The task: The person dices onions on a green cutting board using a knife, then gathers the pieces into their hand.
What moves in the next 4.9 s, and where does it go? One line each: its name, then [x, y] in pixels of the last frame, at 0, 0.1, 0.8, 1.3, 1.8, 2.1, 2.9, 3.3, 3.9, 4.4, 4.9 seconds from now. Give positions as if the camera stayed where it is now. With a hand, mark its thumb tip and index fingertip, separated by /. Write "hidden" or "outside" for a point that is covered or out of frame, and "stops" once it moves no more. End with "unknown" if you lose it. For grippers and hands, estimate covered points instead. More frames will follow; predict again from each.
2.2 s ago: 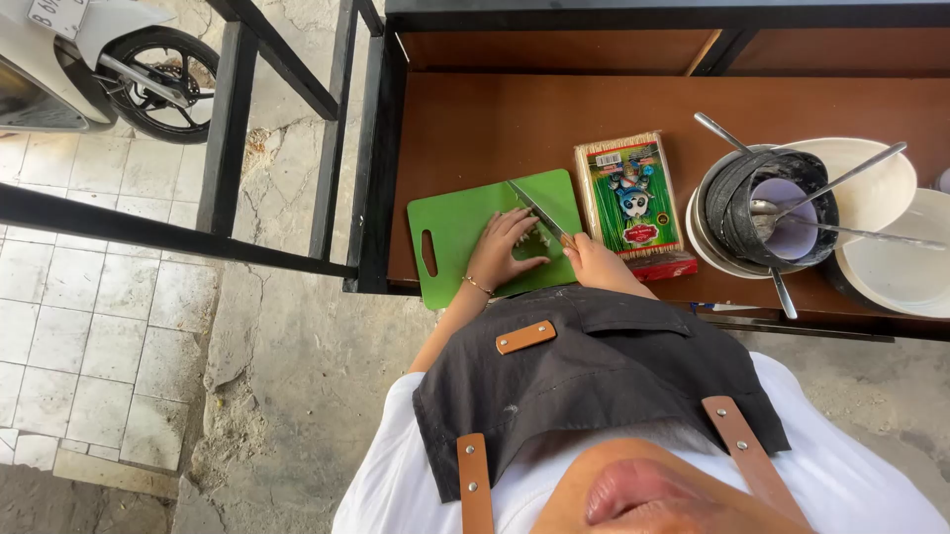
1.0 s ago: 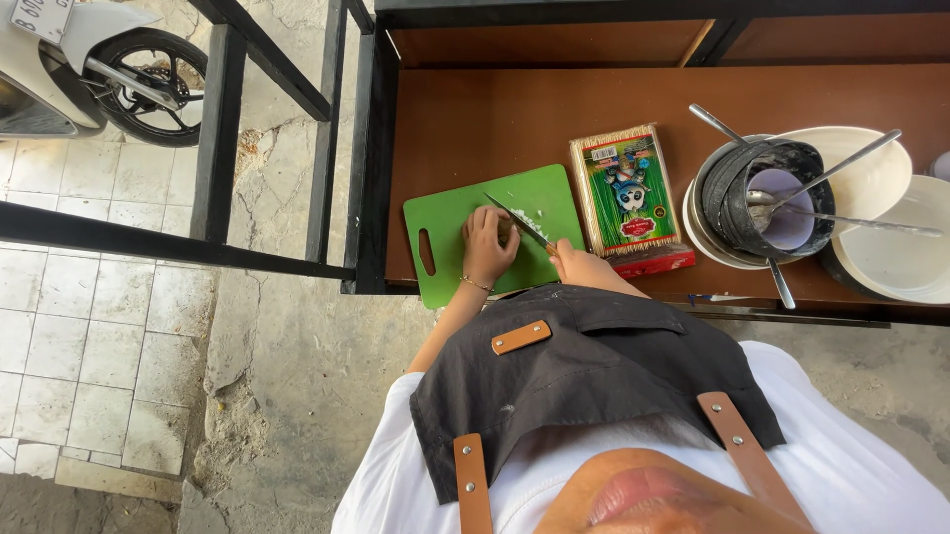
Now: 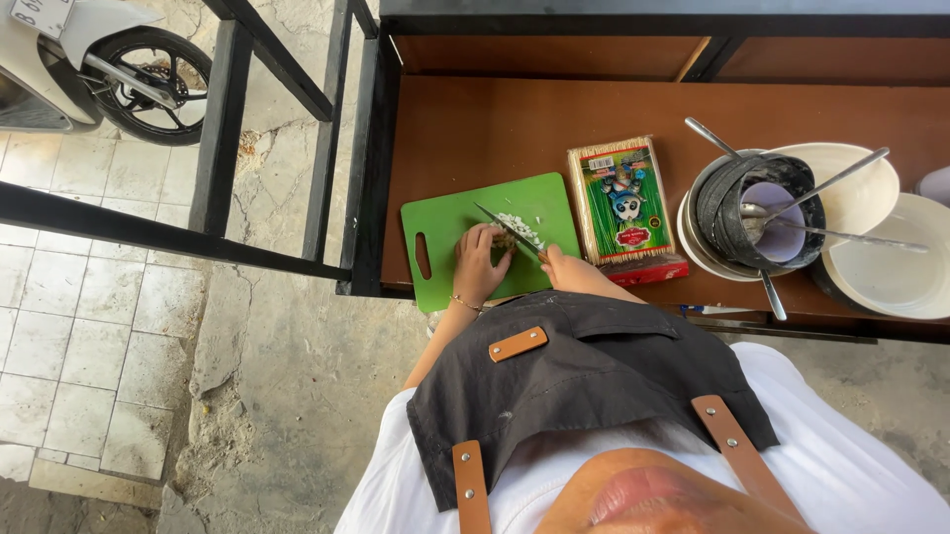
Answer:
kitchen knife with wooden handle: [518, 237] [516, 237] [516, 239] [512, 238] [505, 241] [503, 237] [516, 235] [513, 234] [526, 239] [570, 230] [578, 250]
pile of diced onion: [514, 230] [513, 231] [515, 229] [513, 231] [508, 231] [505, 230] [501, 232] [495, 234] [507, 235] [565, 228] [585, 216]
left hand: [509, 253]/[499, 233] [508, 253]/[499, 234] [502, 245]/[497, 234] [501, 248]/[495, 235] [495, 243]/[485, 233] [500, 250]/[489, 234] [503, 243]/[483, 222] [501, 246]/[481, 224] [523, 255]/[484, 213] [551, 240]/[552, 218] [580, 269]/[587, 227]
right hand: [545, 268]/[556, 265] [544, 269]/[552, 263] [541, 267]/[552, 265] [539, 267]/[549, 263] [535, 270]/[544, 265] [530, 264]/[539, 259] [541, 263]/[552, 263] [540, 262]/[551, 261] [551, 265]/[560, 268] [581, 267]/[592, 273] [575, 283]/[578, 291]

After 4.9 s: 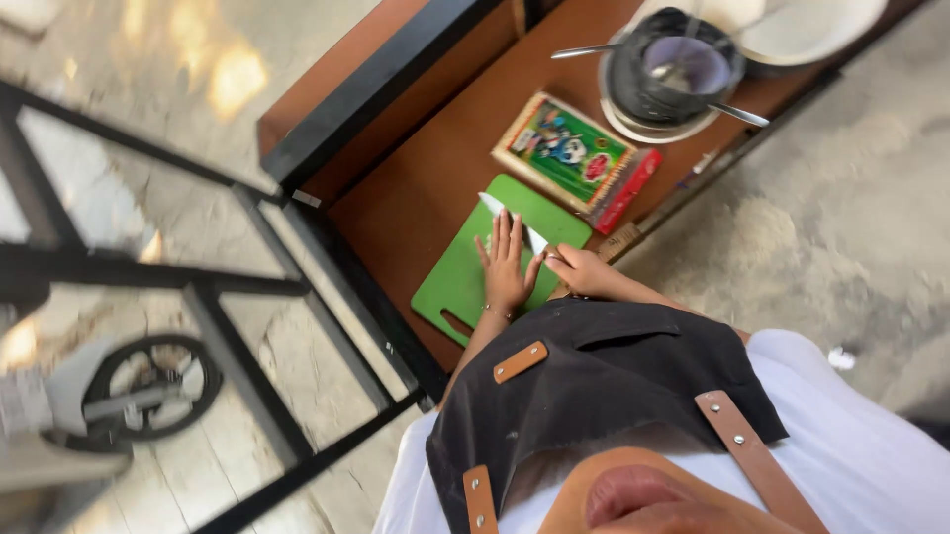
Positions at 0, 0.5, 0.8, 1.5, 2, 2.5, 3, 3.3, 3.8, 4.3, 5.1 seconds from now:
kitchen knife with wooden handle: [528, 234] [542, 240] [549, 243] [558, 237] [542, 258] [541, 269] [532, 271] [538, 263] [562, 224] [538, 213] [541, 226]
pile of diced onion: [493, 242] [544, 228] [544, 235] [544, 250] [543, 251] [542, 244] [540, 244] [536, 224] [536, 224] [506, 212] [521, 233]
left hand: [540, 252]/[515, 217] [545, 262]/[527, 226] [534, 254]/[529, 228] [535, 266]/[513, 246] [530, 264]/[509, 245] [525, 255]/[495, 235] [521, 252]/[494, 231] [508, 258]/[493, 238] [484, 229]/[470, 212] [529, 234]/[481, 212] [539, 237]/[500, 214]
right hand: [549, 262]/[557, 263] [569, 269]/[570, 258] [581, 270]/[575, 251] [582, 262]/[583, 261] [573, 283]/[576, 281] [565, 289]/[573, 290] [559, 295]/[568, 294] [571, 286]/[570, 284] [584, 245]/[588, 237] [573, 237]/[571, 230] [571, 250]/[570, 236]

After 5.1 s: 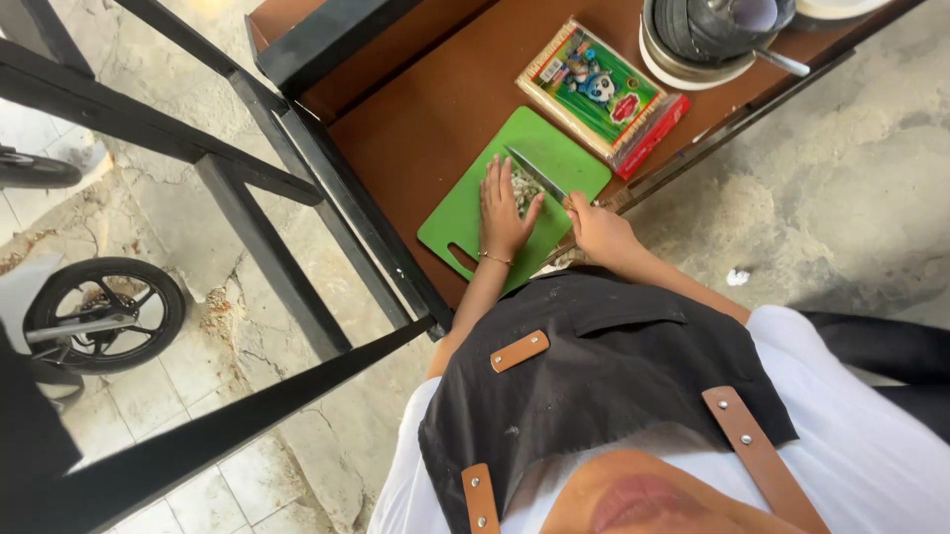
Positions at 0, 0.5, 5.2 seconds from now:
kitchen knife with wooden handle: [545, 181] [560, 155] hidden
pile of diced onion: [522, 187] [542, 147] [542, 147]
green cutting board: [512, 203] [512, 203] [514, 156]
left hand: [540, 192]/[504, 158] [571, 231]/[549, 180] [547, 201]/[529, 170]
right hand: [570, 214]/[573, 198] [575, 198]/[583, 190] [578, 154]/[582, 148]

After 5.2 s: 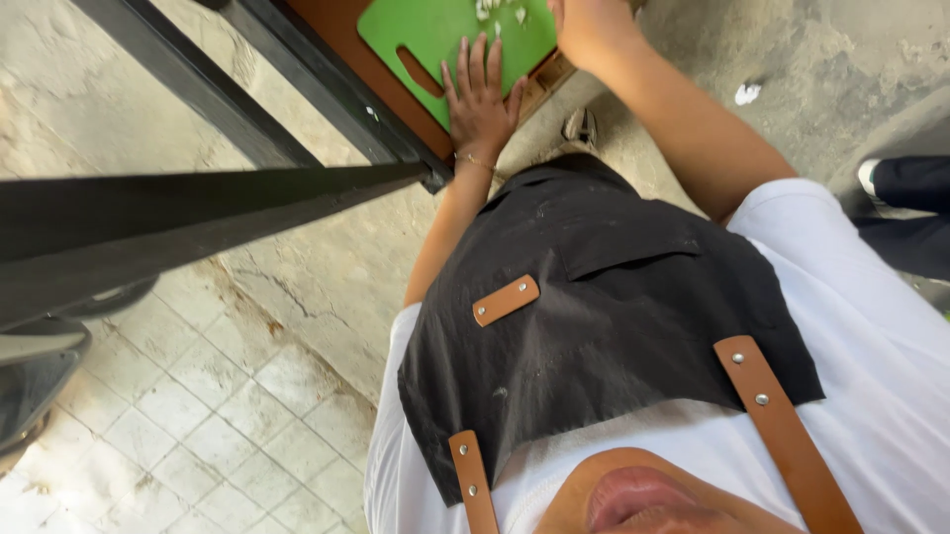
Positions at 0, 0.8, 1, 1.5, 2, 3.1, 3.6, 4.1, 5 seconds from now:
kitchen knife with wooden handle: hidden outside outside [482, 6] [476, 51] outside [485, 13] [495, 24] [488, 28]
pile of diced onion: [493, 7] [493, 7] [493, 7] [460, 57] [439, 88] [445, 65] [450, 69] [451, 68] [450, 80]
green cutting board: [472, 22] [498, 4] [484, 25] [441, 48] stops
left hand: [522, 77]/[494, 39] [526, 92]/[478, 54] [523, 86]/[452, 50] [505, 49]/[417, 24] [515, 51]/[508, 19] [481, 51]/[428, 20] [480, 57]/[456, 48] [481, 40]/[413, 30] [462, 53]/[451, 59]
right hand: [553, 2]/outside [579, 20]/[594, 14] [566, 26]/[581, 22] [539, 36]/[556, 28] [527, 64]/[533, 43] [542, 28]/[553, 23] [538, 46]/[549, 34] [543, 49]/[541, 25] [541, 55]/[538, 32]

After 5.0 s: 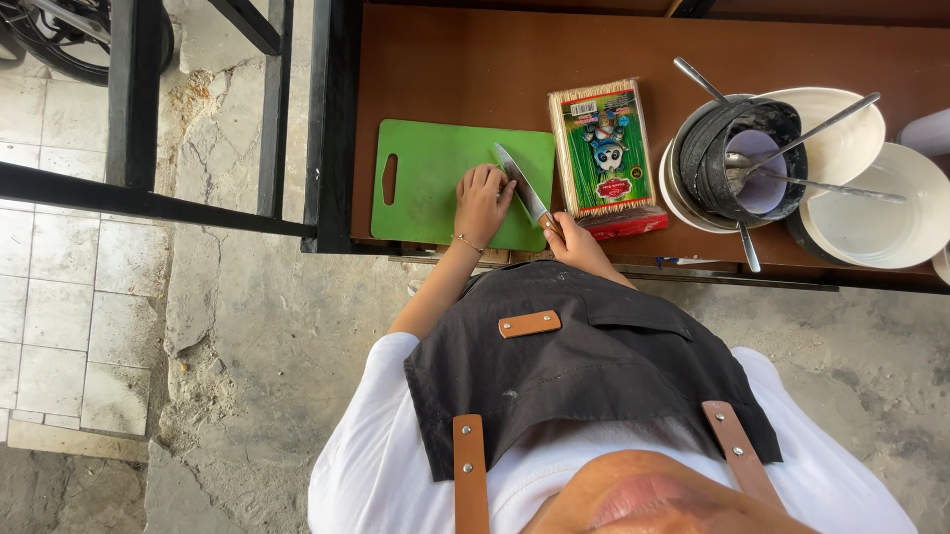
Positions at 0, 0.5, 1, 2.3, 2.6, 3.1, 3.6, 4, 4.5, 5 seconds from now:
kitchen knife with wooden handle: [528, 191] [533, 192] [535, 199] [566, 212] [564, 217] [594, 197] [556, 208] [544, 223] [535, 212] [553, 193]
pile of diced onion: [502, 187] [505, 187] [508, 181] hidden hidden [551, 175] [534, 177] [521, 179] [505, 182] [517, 149]
left hand: [512, 184]/[503, 182] [520, 183]/[509, 179] [514, 181]/[508, 165] [564, 179]/[572, 154] [562, 171]/[562, 150] [564, 167]/[551, 145] [558, 170]/[555, 147] [549, 169]/[550, 146] [495, 163]/[496, 150] [499, 132]/[519, 120]
right hand: [547, 232]/[552, 220] [552, 230]/[559, 215] [556, 235]/[564, 217] [565, 247]/[575, 230] [564, 251]/[572, 227] [592, 234]/[603, 216] [556, 241]/[563, 219] [543, 238]/[550, 222] [534, 244]/[543, 218] [562, 263]/[565, 224]

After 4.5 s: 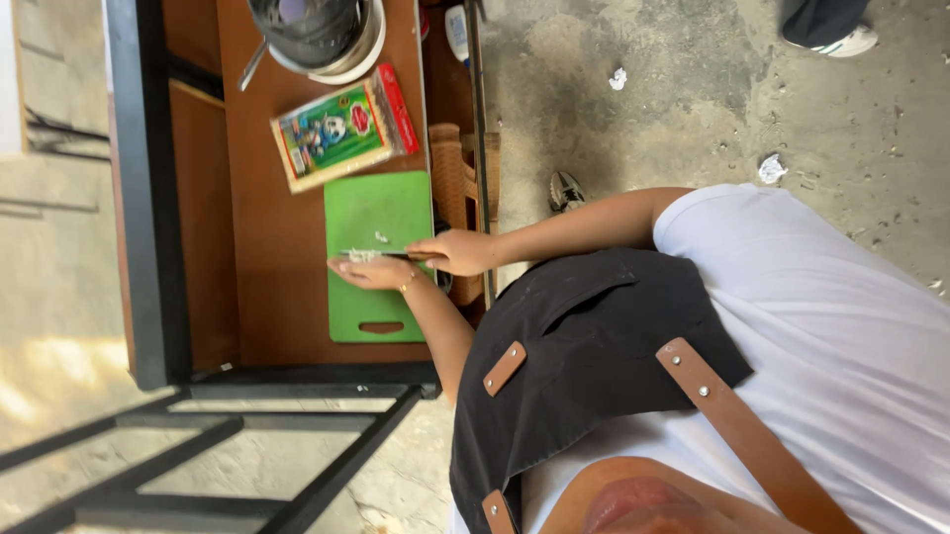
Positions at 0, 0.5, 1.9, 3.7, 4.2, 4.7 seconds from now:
kitchen knife with wooden handle: [395, 255] [375, 255] [389, 237] [401, 272] [409, 291] [383, 273]
pile of diced onion: [362, 257] [333, 228] [350, 284] hidden hidden [388, 288]
left hand: [340, 268]/[328, 258] [312, 243]/[302, 221] [323, 294]/[331, 275] unknown
right hand: [427, 264]/[403, 246] [448, 262]/[409, 252] [437, 234]/[413, 220] [424, 267]/[394, 267] [432, 279]/[407, 280] [406, 267]/[379, 263]

